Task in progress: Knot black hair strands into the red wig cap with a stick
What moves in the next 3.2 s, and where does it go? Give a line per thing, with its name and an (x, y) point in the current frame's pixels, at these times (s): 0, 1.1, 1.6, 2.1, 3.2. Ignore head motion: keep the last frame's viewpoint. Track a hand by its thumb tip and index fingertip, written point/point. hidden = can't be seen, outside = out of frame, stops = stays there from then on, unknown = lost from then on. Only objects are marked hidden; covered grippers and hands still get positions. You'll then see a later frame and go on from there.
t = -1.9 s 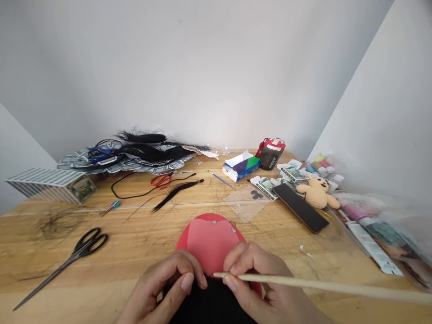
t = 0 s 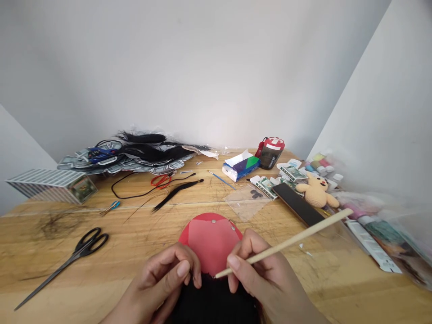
wooden hook stick: (284, 244) (290, 242) (305, 237) (306, 241) (321, 243)
thin black hair strands: hidden (153, 220) (144, 206) hidden hidden
left hand: (188, 259)/(192, 282) (145, 211)/(143, 220) (130, 215)/(134, 216) (193, 285)/(198, 285) (195, 275)/(199, 289)
right hand: (225, 252)/(240, 276) (231, 242)/(244, 268) (242, 235)/(254, 259) (241, 238)/(254, 261) (252, 238)/(263, 262)

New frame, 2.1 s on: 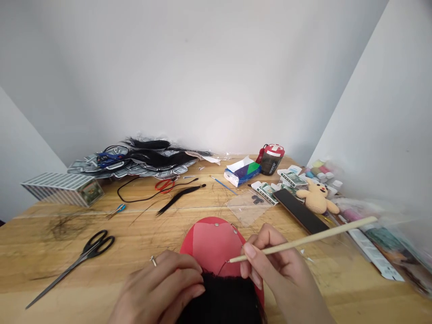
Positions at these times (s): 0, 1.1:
wooden hook stick: (302, 241) (315, 243)
left hand: (198, 284)/(204, 283) (201, 275)/(205, 288)
right hand: (244, 238)/(256, 262) (254, 238)/(264, 262)

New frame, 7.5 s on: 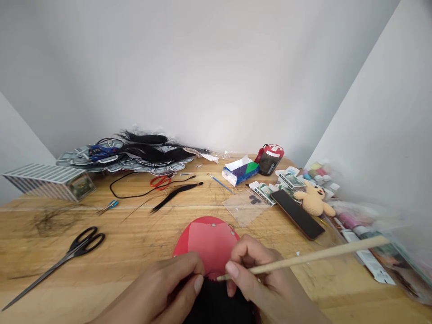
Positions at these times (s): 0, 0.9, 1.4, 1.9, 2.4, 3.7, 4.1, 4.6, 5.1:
wooden hook stick: (303, 259) (287, 246) (277, 242) (274, 240) (275, 242) (289, 250) (280, 243) (286, 250) (300, 269)
red wig cap with black hair: (211, 268) (218, 275) (220, 282) (218, 277) (216, 271) (213, 272) (213, 272) (213, 273) (211, 275)
left hand: (207, 281)/(202, 306) (193, 290)/(212, 299) (202, 297)/(211, 304) unknown
right hand: (225, 262)/(232, 280) (227, 253)/(232, 275) (227, 249)/(231, 267) (229, 246)/(231, 266) (232, 251)/(233, 265) (229, 258)/(234, 278) (230, 251)/(236, 272) (225, 257)/(222, 281) (221, 265)/(218, 294)

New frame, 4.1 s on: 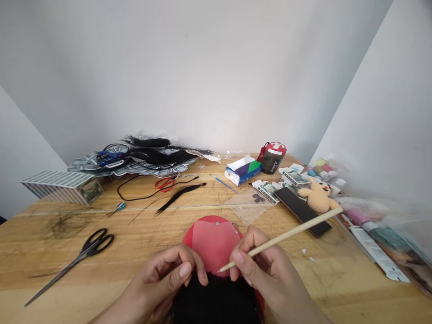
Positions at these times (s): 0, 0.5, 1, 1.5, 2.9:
wooden hook stick: (281, 238) (286, 245) (301, 263) (287, 248) (277, 239)
left hand: (190, 262)/(192, 281) (185, 246)/(186, 269) (181, 245)/(182, 272) (181, 251)/(182, 275) (182, 257)/(184, 284)
right hand: (231, 247)/(238, 267) (227, 252)/(225, 276) (223, 260)/(221, 288) (224, 256)/(223, 281) (224, 251)/(228, 279)

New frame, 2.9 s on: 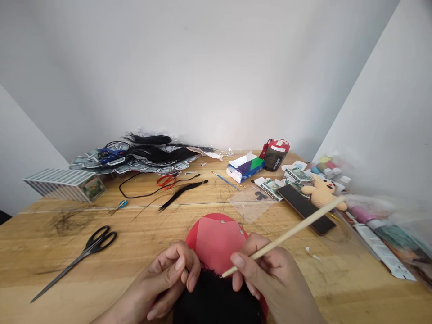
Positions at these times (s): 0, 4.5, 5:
wooden hook stick: (283, 238) (323, 291) (320, 296)
right hand: (229, 250)/(232, 278) (237, 264)/(236, 283) (238, 266)/(238, 284)

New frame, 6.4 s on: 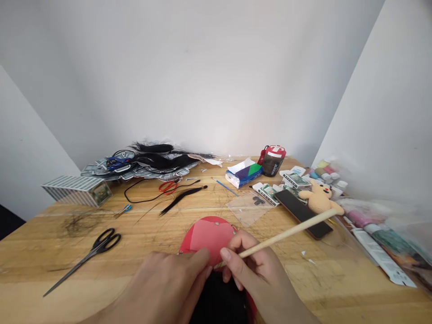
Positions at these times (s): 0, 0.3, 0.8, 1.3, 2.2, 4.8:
wooden hook stick: (276, 238) (274, 237) (267, 234) (268, 234) (264, 233) (262, 233)
thin black hair strands: hidden hidden (201, 257) (201, 247) (205, 263) (162, 243)
left hand: (197, 270)/(210, 281) (178, 284)/(206, 280) (194, 280)/(209, 285) (181, 264)/(193, 253) (196, 277)/(211, 263) (146, 237)/(169, 237)
right hand: (221, 247)/(226, 270) (220, 244)/(226, 267) (221, 241)/(226, 264) (222, 240)/(226, 262) stops

